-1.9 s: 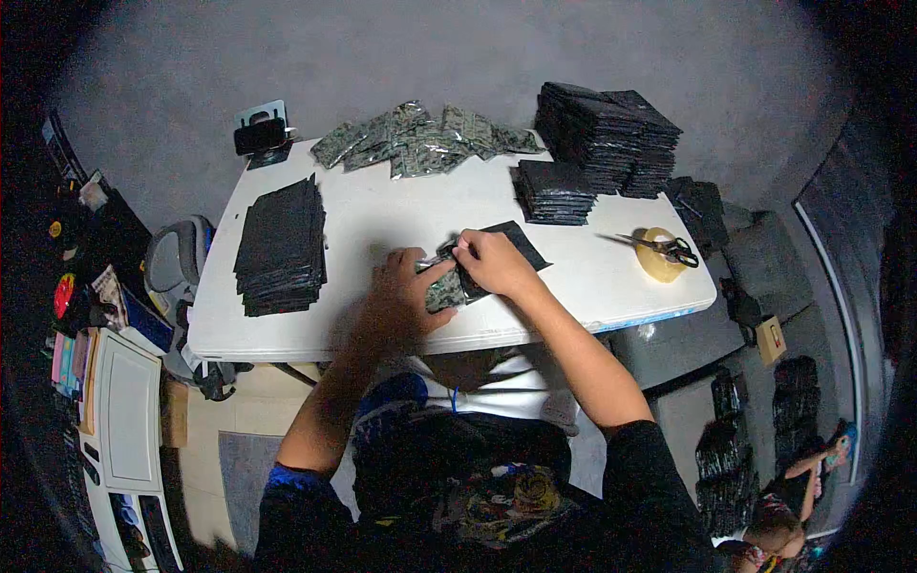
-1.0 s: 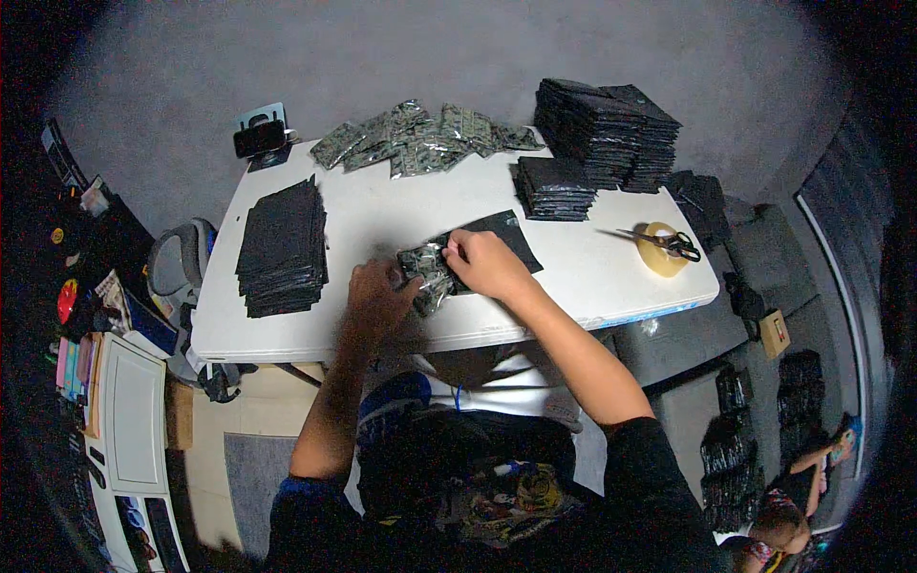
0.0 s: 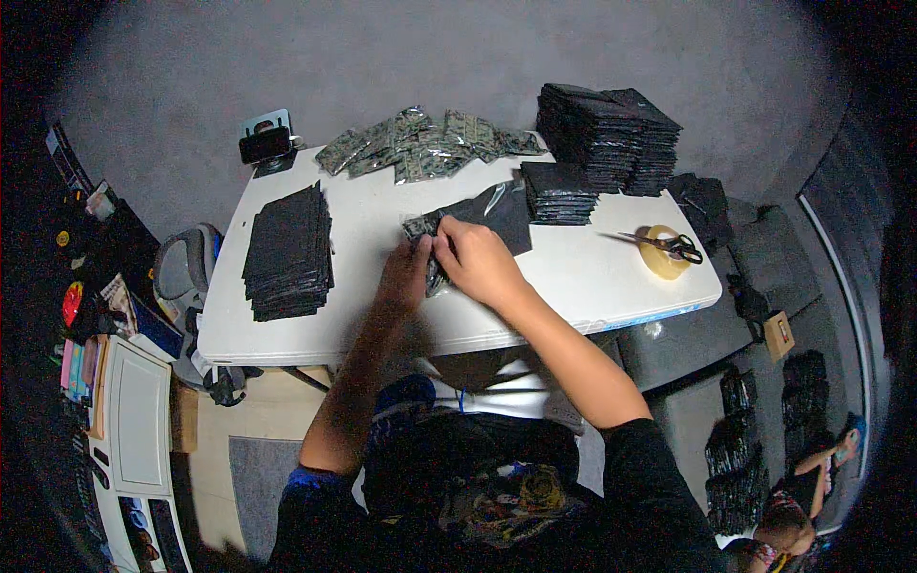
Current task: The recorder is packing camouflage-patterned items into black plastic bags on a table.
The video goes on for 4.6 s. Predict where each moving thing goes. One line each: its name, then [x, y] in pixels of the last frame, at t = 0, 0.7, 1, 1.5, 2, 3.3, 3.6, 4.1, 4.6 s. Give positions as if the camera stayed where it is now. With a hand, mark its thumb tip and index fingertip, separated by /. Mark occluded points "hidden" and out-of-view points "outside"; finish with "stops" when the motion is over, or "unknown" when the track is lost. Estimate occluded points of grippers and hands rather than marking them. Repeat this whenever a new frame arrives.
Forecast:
black plastic mailer bag: [484, 226] [484, 224] [475, 231] [469, 237] [472, 257] [454, 236] [458, 233] [458, 252] [460, 244]
camouflage item in clear wrapper: [427, 248] [431, 238] [431, 233] [455, 226] hidden hidden hidden hidden hidden
left hand: [422, 244]/[420, 242] [431, 235]/[436, 230] [432, 236]/[427, 235] [425, 251]/[449, 204] [447, 252]/[466, 225] [411, 253]/[427, 224] [427, 256]/[433, 233] [446, 255]/[437, 236] [430, 251]/[423, 228]
right hand: [438, 239]/[449, 242] [439, 221]/[451, 228] [441, 217]/[451, 226] [464, 194]/[460, 214] [453, 189]/[454, 210] [443, 188]/[440, 208] [439, 200]/[439, 214] [490, 245]/[463, 232] [491, 228]/[486, 210]

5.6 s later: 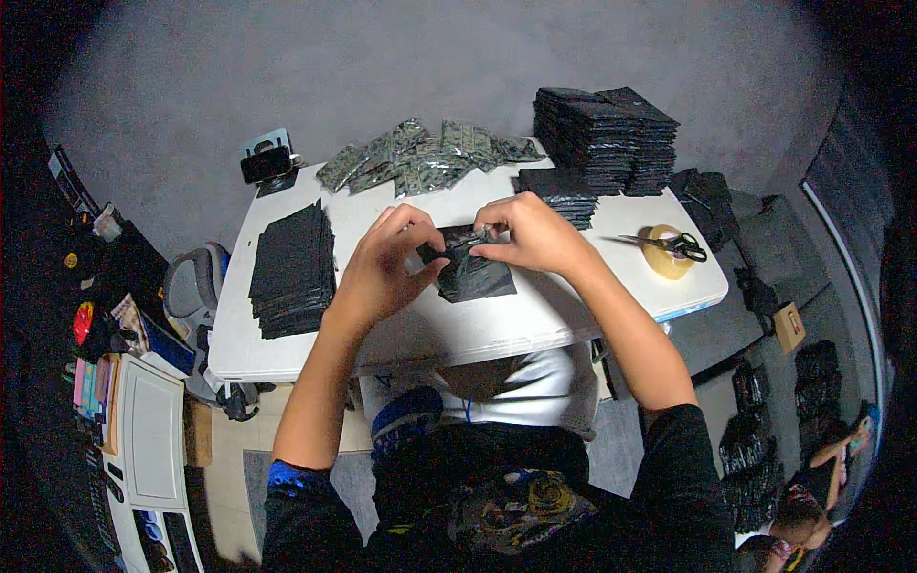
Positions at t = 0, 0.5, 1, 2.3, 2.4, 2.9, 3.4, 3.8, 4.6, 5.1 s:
black plastic mailer bag: [470, 266] [471, 267] [479, 272] [463, 244] [466, 244] [467, 253] [460, 258] [459, 248] [458, 252] [459, 241]
left hand: [436, 265]/[438, 245] [443, 270]/[442, 250] [461, 276]/[460, 259] [432, 260]/[438, 242] [435, 255]/[438, 239] [426, 250]/[430, 231] [426, 248]/[433, 227] [416, 229]/[416, 210] [424, 252]/[426, 237] [408, 251]/[425, 231]
right hand: [479, 253]/[487, 233] [477, 260]/[486, 244] [483, 247]/[481, 237] [480, 216]/[475, 209] [493, 217]/[477, 216] [516, 233]/[518, 221] [497, 232]/[505, 214] [485, 215]/[490, 199] [483, 299]/[478, 288] [484, 295]/[474, 265]

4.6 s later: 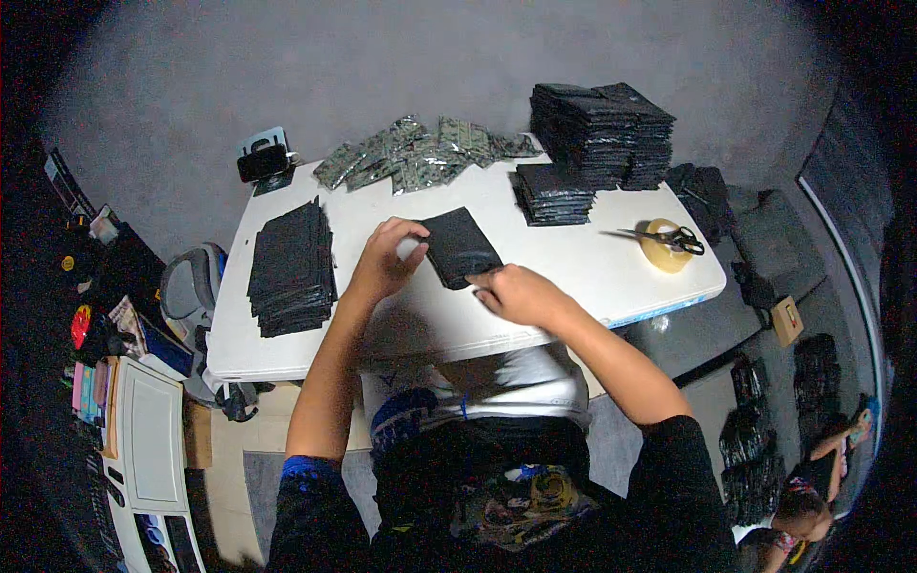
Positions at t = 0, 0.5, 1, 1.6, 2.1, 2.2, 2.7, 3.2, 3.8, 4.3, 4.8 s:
left hand: [424, 246]/[426, 232] [407, 246]/[424, 226] [399, 238]/[409, 219] [413, 237]/[424, 226] [411, 235]/[422, 229] [410, 236]/[423, 229] [402, 230]/[412, 226] [410, 236]/[420, 232] [429, 256]/[451, 234] [449, 274]/[470, 255] [460, 275]/[464, 251]
right hand: [484, 293]/[478, 282] [485, 289]/[475, 260] [474, 273]/[484, 265] [470, 300]/[483, 278] [465, 309]/[499, 282] [460, 306]/[493, 279] [462, 309]/[460, 268] [455, 307]/[459, 261] [472, 301]/[490, 281] [511, 256]/[513, 238] [494, 250]/[495, 246]

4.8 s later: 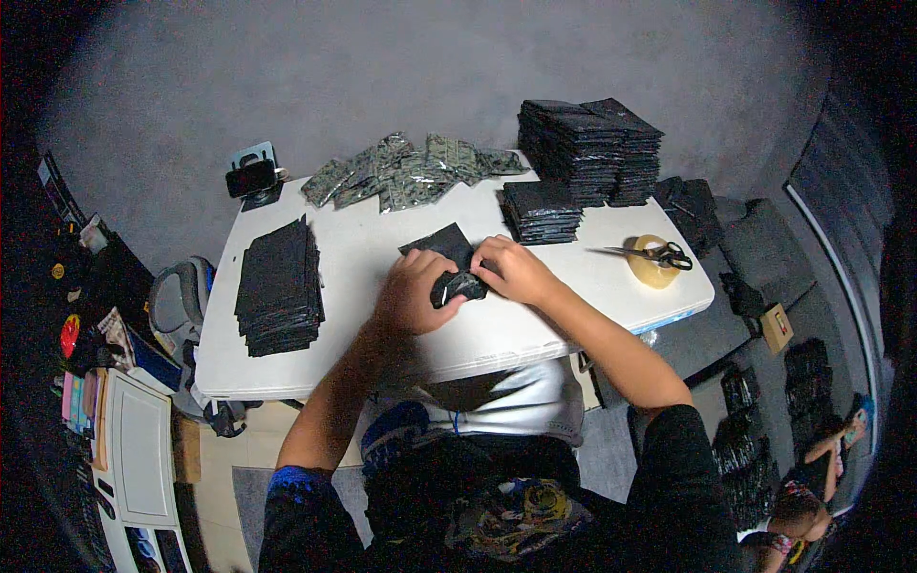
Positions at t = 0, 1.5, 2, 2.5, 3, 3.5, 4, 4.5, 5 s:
black plastic mailer bag: [447, 262] [440, 266] [443, 250] [457, 248] [461, 251] [454, 237] [449, 221] [441, 236] [427, 228]
left hand: [445, 296]/[448, 272] [422, 291]/[427, 284] [412, 279]/[422, 253] [432, 257]/[430, 244] [413, 229]/[412, 212] [405, 214]/[403, 198] [418, 237]/[407, 253] [455, 257]/[433, 220] [390, 221]/[400, 224]
right hand: [479, 270]/[480, 266] [489, 299]/[481, 295] [481, 253]/[485, 244] [485, 244]/[488, 233] [486, 209]/[492, 195] [482, 188]/[486, 178] [497, 160]/[504, 159] [452, 184]/[461, 185] [460, 214]/[475, 216]

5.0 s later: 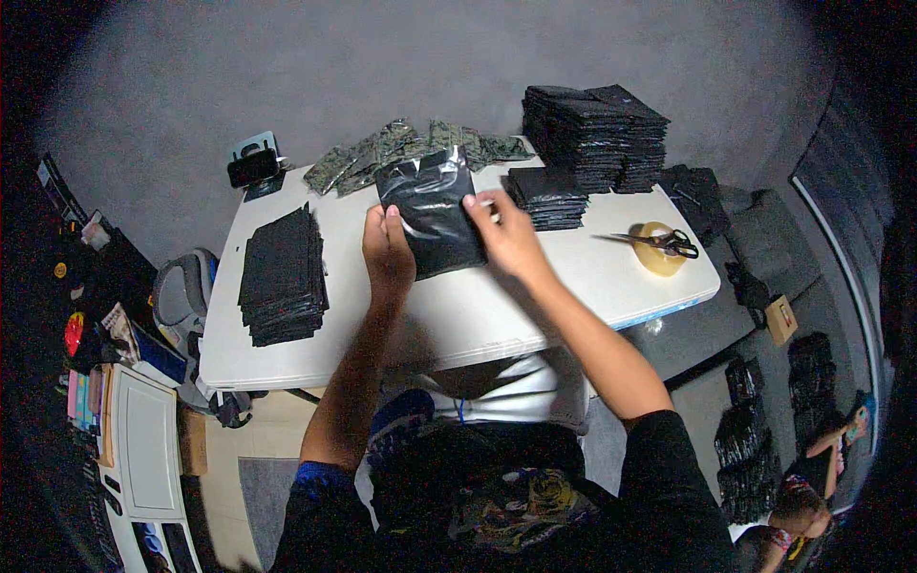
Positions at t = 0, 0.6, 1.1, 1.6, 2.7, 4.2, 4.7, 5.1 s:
black plastic mailer bag: [434, 213] [444, 263] [442, 260] [447, 260] [442, 255] [442, 225] [441, 262] [443, 262]
left hand: [397, 206]/[406, 210] [422, 253]/[409, 233] [462, 272]/[439, 235] [434, 264]/[418, 235] [412, 222]/[409, 232] [402, 203]/[408, 215] [463, 281]/[444, 241] [466, 289]/[444, 247]
right hand: [467, 199]/[482, 201] [471, 258]/[489, 243] [442, 271]/[448, 235] [440, 272]/[464, 231] [466, 225]/[469, 230] [484, 206]/[487, 224] [453, 282]/[457, 242] [446, 288]/[454, 250]

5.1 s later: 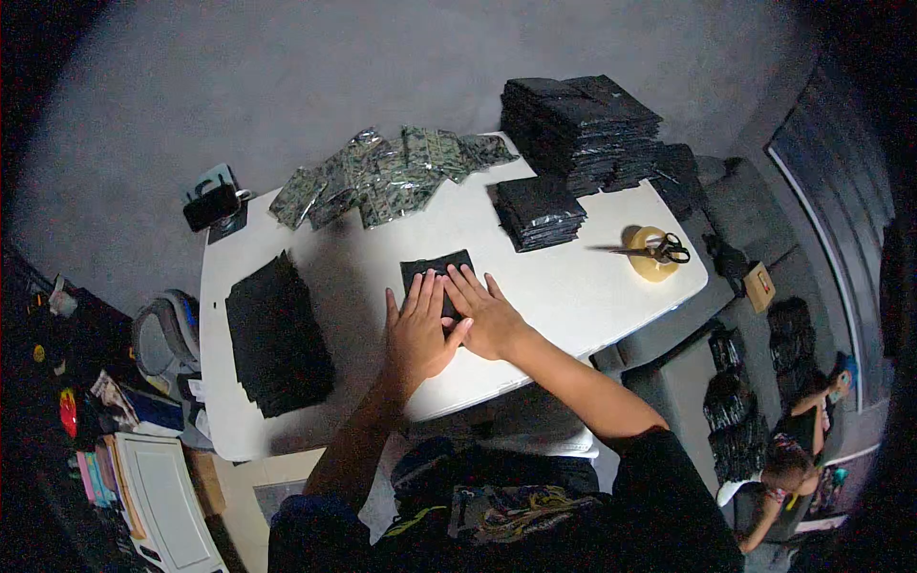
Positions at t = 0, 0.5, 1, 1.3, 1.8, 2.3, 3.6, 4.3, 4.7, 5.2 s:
black plastic mailer bag: [438, 294] [440, 297] [445, 301] [447, 300] [452, 297] [438, 289] [449, 287] [445, 289] [470, 295] [461, 297]
left hand: [467, 321]/[437, 277] [458, 311]/[428, 274] [427, 333]/[410, 303] [433, 371]/[414, 340] [423, 322]/[401, 303] [411, 274]/[399, 283] [393, 275]/[399, 290] [380, 282]/[397, 289] [426, 278]/[425, 277] [417, 268]/[419, 265]
right hand: [446, 322]/[447, 277] [450, 317]/[456, 273] [478, 328]/[473, 288] [487, 349]/[486, 310] [475, 302]/[485, 284] [460, 262]/[459, 265] [506, 246]/[500, 264] [501, 258]/[498, 277] [485, 261]/[480, 261] [483, 261]/[482, 268]

